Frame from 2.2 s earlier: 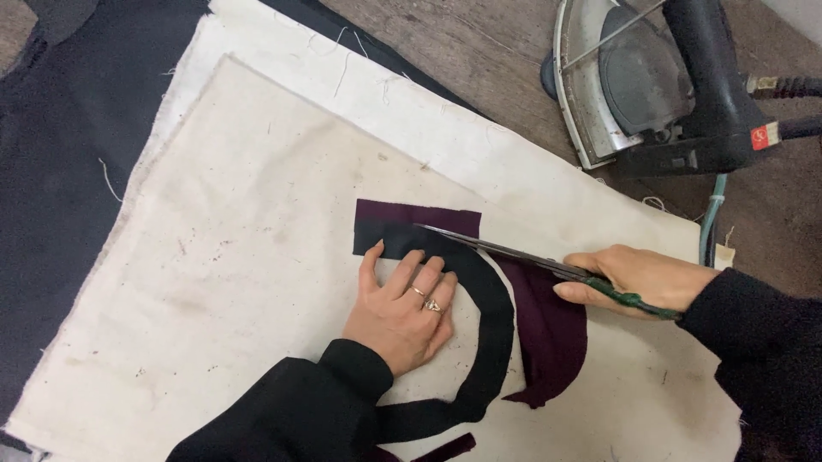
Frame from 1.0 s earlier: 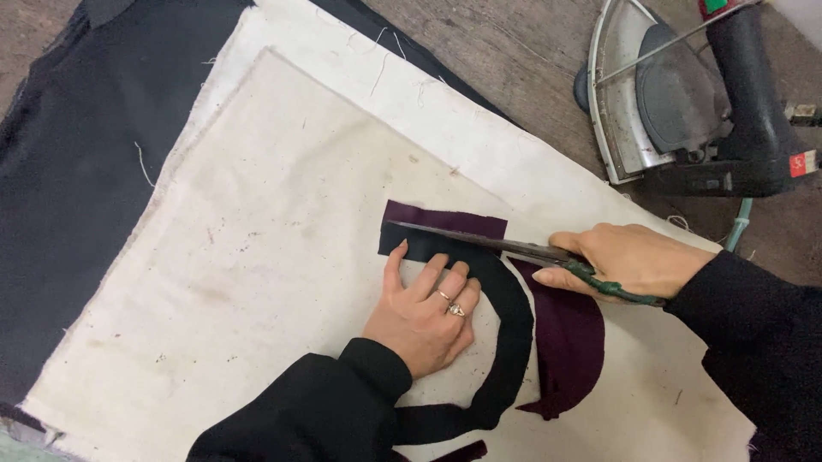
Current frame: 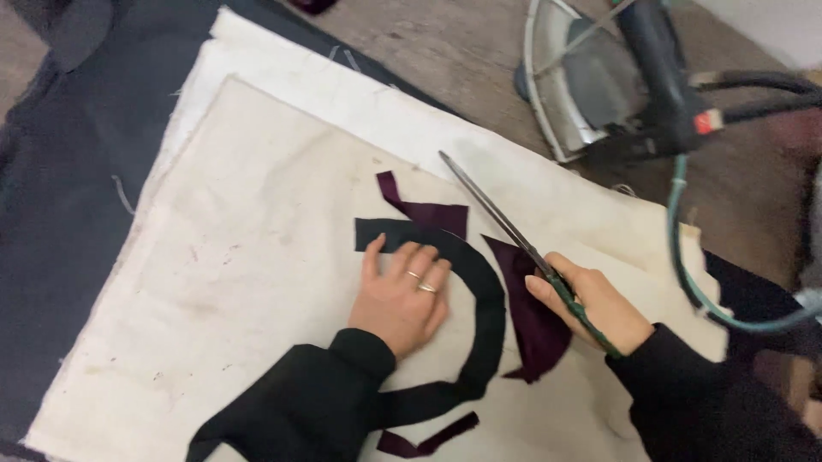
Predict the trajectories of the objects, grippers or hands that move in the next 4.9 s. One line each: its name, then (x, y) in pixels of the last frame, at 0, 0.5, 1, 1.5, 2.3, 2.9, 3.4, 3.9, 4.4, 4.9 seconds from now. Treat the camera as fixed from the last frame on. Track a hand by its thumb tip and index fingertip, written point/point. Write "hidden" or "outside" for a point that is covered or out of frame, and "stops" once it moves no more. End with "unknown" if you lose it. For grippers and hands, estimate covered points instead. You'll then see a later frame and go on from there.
large scissors with green handles: (539, 263) (609, 353) (606, 363) (621, 278) (621, 309) (527, 350) (496, 321) (458, 381) (556, 432) (538, 327)
curved black and purple fabric strip: (489, 308) (485, 353) stops
large rounded purple velvet scrap: (536, 321) (536, 321) (536, 321) (536, 321) (536, 321) (536, 321) (536, 321) (536, 321) (536, 349) outside
small tapered purple velvet scrap: (424, 212) (482, 241) (513, 296) (458, 410) (373, 256) (307, 137) hidden hidden hidden hidden
thin purple velvet scrap: (428, 444) (428, 444) (428, 444) (448, 461) outside (299, 174) hidden hidden hidden hidden
left hand: (440, 291)/(445, 265) (523, 292)/(529, 268) (501, 290)/(503, 293) (424, 422)/(455, 403) (457, 434)/(453, 447) (285, 139)/(290, 128) outside (298, 216)/(298, 202) (523, 327)/(517, 316) outside
right hand: (529, 274)/(544, 295) (602, 371)/(583, 390) (582, 372)/(580, 390) (614, 298)/(627, 282) (602, 325)/(620, 325) (499, 375)/(509, 372) (466, 355)/(485, 346) (423, 399)/(434, 413) (516, 446)/(525, 453) (464, 335)/(477, 340)

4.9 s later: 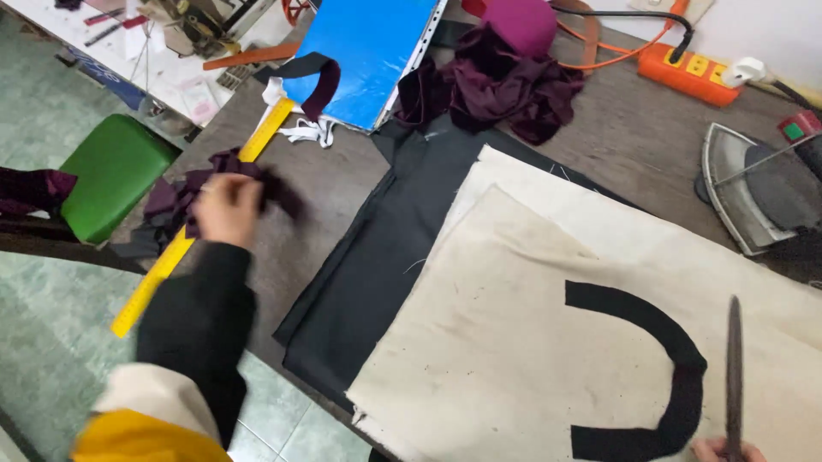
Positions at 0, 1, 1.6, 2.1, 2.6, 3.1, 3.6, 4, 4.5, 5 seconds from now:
large scissors with green handles: (735, 404) (751, 448) (770, 327) (731, 359) (699, 396) (685, 390) (680, 387) (675, 387) (651, 378) (593, 357)
curved black and purple fabric strip: (688, 372) (679, 382) (494, 314) (544, 305) (564, 324) (553, 327) (550, 331) (548, 330) (547, 327) (560, 306)
left hand: (255, 184)/(248, 180) (612, 297)/(571, 285) (516, 225)/(516, 207) (570, 240)/(575, 233) (578, 284)/(561, 260) (566, 286)/(544, 274) (561, 284)/(537, 275) (561, 285)/(536, 275) (554, 279)/(528, 276) (540, 270)/(521, 288)
right hand: (649, 400)/(661, 408) outside (778, 360)/(785, 331) (722, 376)/(727, 385) (731, 429)/(686, 433) (718, 424)/(683, 435) (705, 419)/(685, 435) (700, 418)/(686, 438) (669, 404)/(646, 424) (599, 368)/(572, 384)

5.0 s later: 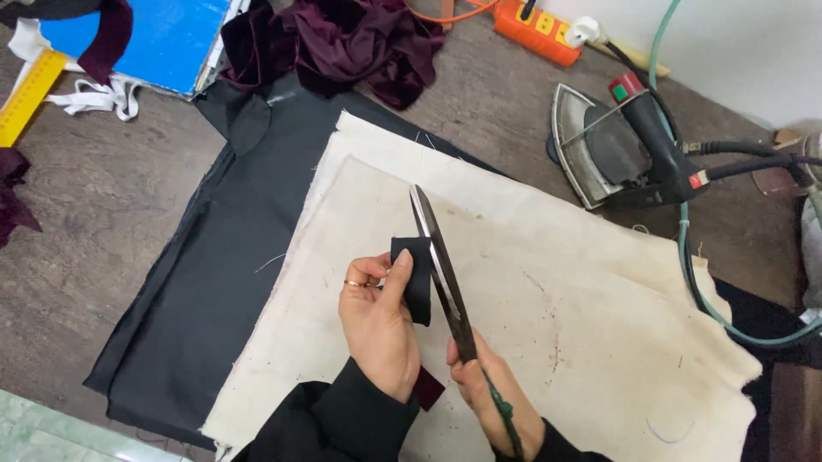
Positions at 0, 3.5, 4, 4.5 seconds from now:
large scissors with green handles: (462, 336) (93, 153) (14, 119) outside
curved black and purple fabric strip: (417, 302) hidden outside outside
right hand: (466, 351)/(447, 365) (119, 184)/(150, 151) unknown

